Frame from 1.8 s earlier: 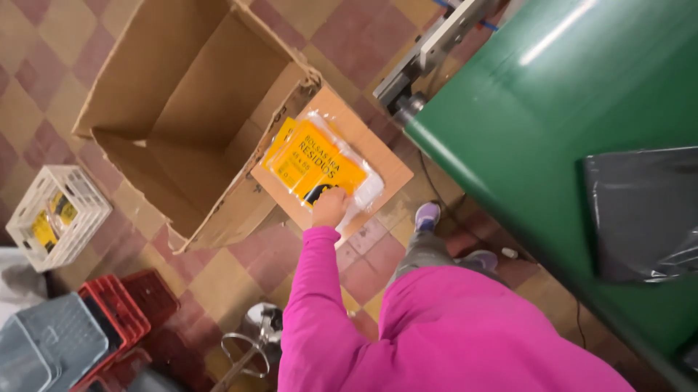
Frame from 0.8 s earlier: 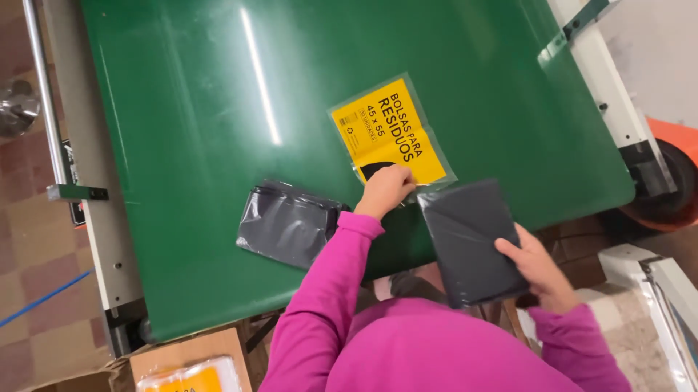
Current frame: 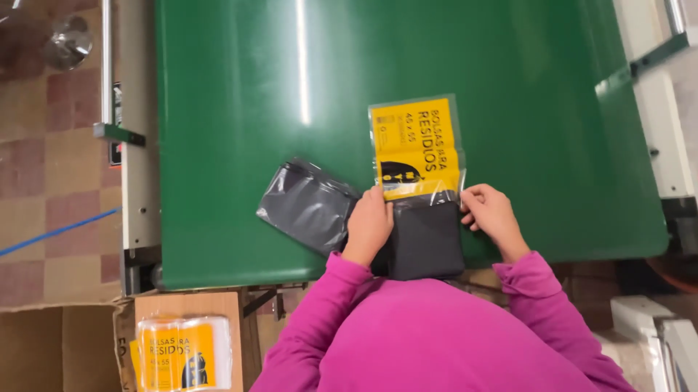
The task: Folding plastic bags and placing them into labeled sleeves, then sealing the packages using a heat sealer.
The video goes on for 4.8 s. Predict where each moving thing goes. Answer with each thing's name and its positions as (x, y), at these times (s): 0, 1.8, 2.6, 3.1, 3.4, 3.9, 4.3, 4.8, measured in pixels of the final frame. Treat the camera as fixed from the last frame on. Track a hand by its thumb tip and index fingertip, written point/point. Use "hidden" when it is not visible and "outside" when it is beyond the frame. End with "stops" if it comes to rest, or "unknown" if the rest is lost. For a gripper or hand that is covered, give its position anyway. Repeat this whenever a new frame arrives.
yellow labeled sleeve: (417, 149) hidden (447, 163) stops
yellow labeled sleeve: hidden (161, 353) (280, 180) (277, 183) (283, 182) (373, 230) outside (686, 315)
stack of black plastic bags: (309, 207) (379, 198) (383, 236) (344, 260) (337, 248) (393, 261) hidden hidden
left hand: (390, 206)/(382, 196) (168, 353)/(169, 352) (316, 209)/(312, 209) (315, 239)/(310, 218) (282, 235)/(273, 236) (341, 279)/(332, 277) (626, 343)/(658, 336) outside
right hand: (466, 195)/(467, 199) (413, 192)/(423, 195) (399, 243)/(398, 224) (346, 234)/(351, 217) (340, 197)/(344, 197) (435, 233)/(437, 237) (633, 369)/(632, 363) outside

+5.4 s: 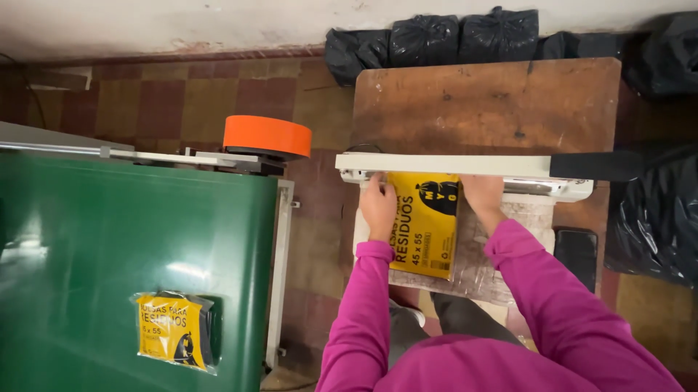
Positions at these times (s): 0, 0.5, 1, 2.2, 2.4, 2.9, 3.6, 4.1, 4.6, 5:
yellow labeled sleeve: (174, 330) (174, 330) (174, 330) (174, 330) (174, 330) (174, 330) (127, 385) (224, 369) (319, 289) (363, 229)
yellow labeled sleeve: (423, 223) (427, 223) (422, 220) (422, 236) (422, 238) (432, 249) (435, 260) (435, 260) (423, 208) (492, 212)
heat sealer lever with black grip: (485, 166) (485, 166) (484, 164) (458, 185) (456, 186) (469, 196) (480, 201) (474, 192) (473, 141) (473, 141)
left hand: (389, 184)/(383, 173) (391, 182)/(383, 177) (388, 187)/(381, 187) (463, 250)/(440, 216) (462, 250)/(440, 217) (461, 268)/(445, 235) (196, 325)/(200, 320) (198, 376)/(197, 368) (310, 313)/(305, 315) (350, 269)/(349, 268)
right hand: (460, 168)/(469, 166) (467, 168)/(476, 167) (438, 168)/(452, 165) (433, 181)/(451, 174) (433, 182)/(452, 176) (455, 191)/(471, 187) (489, 196)/(503, 191) (447, 183)/(467, 180) (440, 195)/(460, 181) (507, 211)/(533, 187)

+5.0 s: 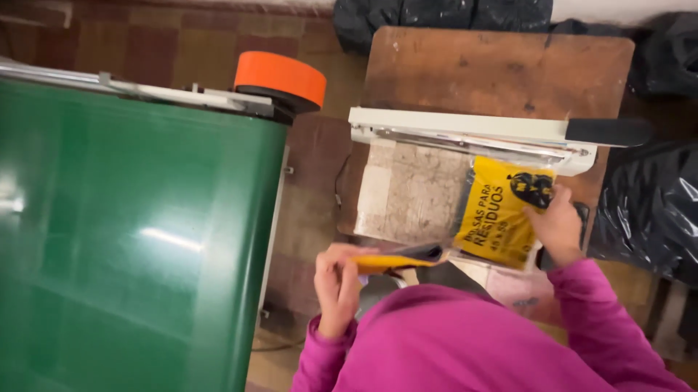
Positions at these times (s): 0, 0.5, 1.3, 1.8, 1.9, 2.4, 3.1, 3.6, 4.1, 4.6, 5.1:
yellow labeled sleeve: (398, 259) (417, 216) (424, 205) (426, 194) (427, 203) (427, 205) (425, 204) (427, 204) (434, 200) (435, 200) (424, 198)
yellow labeled sleeve: (504, 212) (509, 227) stops
heat sealer lever with black grip: (498, 127) (498, 127) (498, 127) (498, 127) (498, 127) (473, 156) (475, 157) (476, 156) (479, 155) (480, 152) (494, 135)
left hand: (350, 259)/(350, 258) (381, 180)/(384, 179) (389, 158)/(386, 160) (392, 154)/(383, 154) (394, 154)/(386, 158) (395, 157)/(386, 163) (461, 203)/(445, 171) (462, 203)/(446, 171) (423, 201)/(397, 181) (423, 201)/(389, 183) (410, 194)/(396, 182)
right hand: (515, 210)/(546, 187) (454, 185)/(453, 185) (460, 161)/(463, 164) (459, 170)/(467, 161) (458, 166)/(466, 159) (462, 148)/(476, 150) (465, 148)/(479, 148) (467, 148)/(482, 149) (467, 146)/(482, 145) (465, 144)/(481, 144) (513, 180)/(519, 179)

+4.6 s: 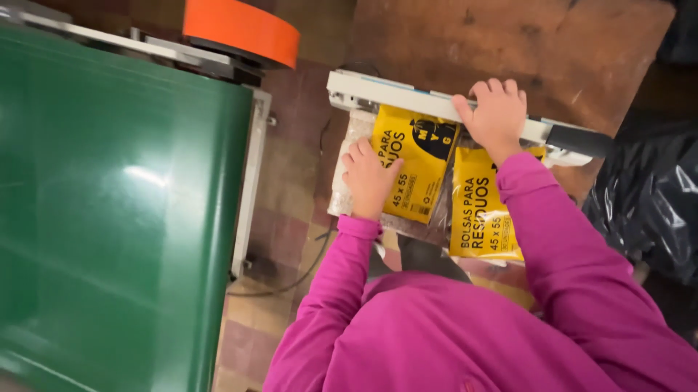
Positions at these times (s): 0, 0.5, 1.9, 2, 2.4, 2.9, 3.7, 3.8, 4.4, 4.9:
yellow labeled sleeve: (412, 166) (402, 157) outside outside outside outside hidden hidden hidden hidden
yellow labeled sleeve: (491, 204) (491, 204) outside outside outside outside hidden hidden hidden hidden
heat sealer lever with black grip: (469, 111) (485, 94) hidden hidden hidden hidden hidden hidden hidden hidden
left hand: (401, 164)/(366, 142) (389, 155)/(375, 141) outside outside outside outside outside outside outside (105, 358)/(68, 365)
right hand: (454, 101)/(471, 102) (500, 148)/(507, 147) outside outside (336, 332)/(336, 328) (342, 332)/(343, 327) (305, 353)/(305, 347) (300, 343)/(300, 337) (197, 344)/(197, 337) (63, 291)/(98, 286)

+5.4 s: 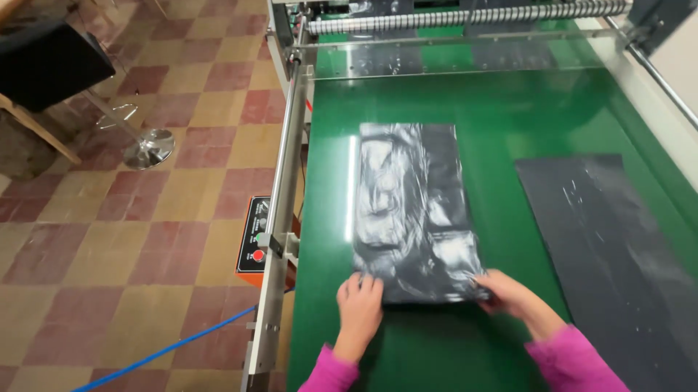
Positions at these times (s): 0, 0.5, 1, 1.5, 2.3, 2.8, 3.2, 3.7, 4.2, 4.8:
stack of black plastic bags: (414, 212) (420, 285) (432, 277) (435, 316) (473, 329) (492, 349) (442, 358) stops
stack of black plastic bags: (611, 267) (611, 267) (611, 267) (611, 267) (611, 267) (611, 267) (582, 284) (628, 317) (556, 320) (597, 345)
left hand: (376, 303)/(380, 286) (372, 292)/(370, 288) (362, 294)/(357, 296) (354, 286)/(350, 283) outside/(408, 378) (433, 323)/(425, 320) (517, 351)/(509, 330) outside (518, 300)/(505, 292) (508, 298)/(501, 289)
right hand: (474, 280)/(476, 290) (475, 256)/(486, 269) (454, 239)/(464, 235) (503, 352)/(486, 340) (445, 382)/(447, 343) (516, 372)/(503, 367) (684, 381)/outside outside (605, 271)/(631, 270) (677, 346)/(684, 318)

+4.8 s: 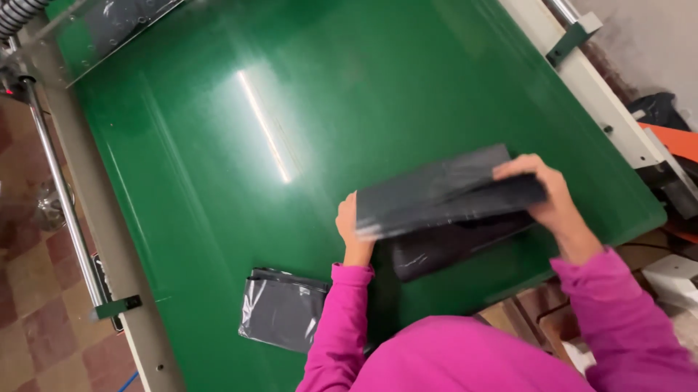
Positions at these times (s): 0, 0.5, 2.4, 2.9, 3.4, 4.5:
stack of black plastic bags: (449, 212) (447, 207) hidden (519, 252) (506, 300) (487, 347)
yellow labeled sleeve: hidden hidden outside outside (380, 234) (451, 290)
left hand: (367, 201)/(360, 194) (415, 196)/(409, 177) outside outside (413, 268)/(406, 264) (423, 369)/(418, 364)
right hand: (505, 191)/(502, 162) (438, 189)/(428, 172) unknown

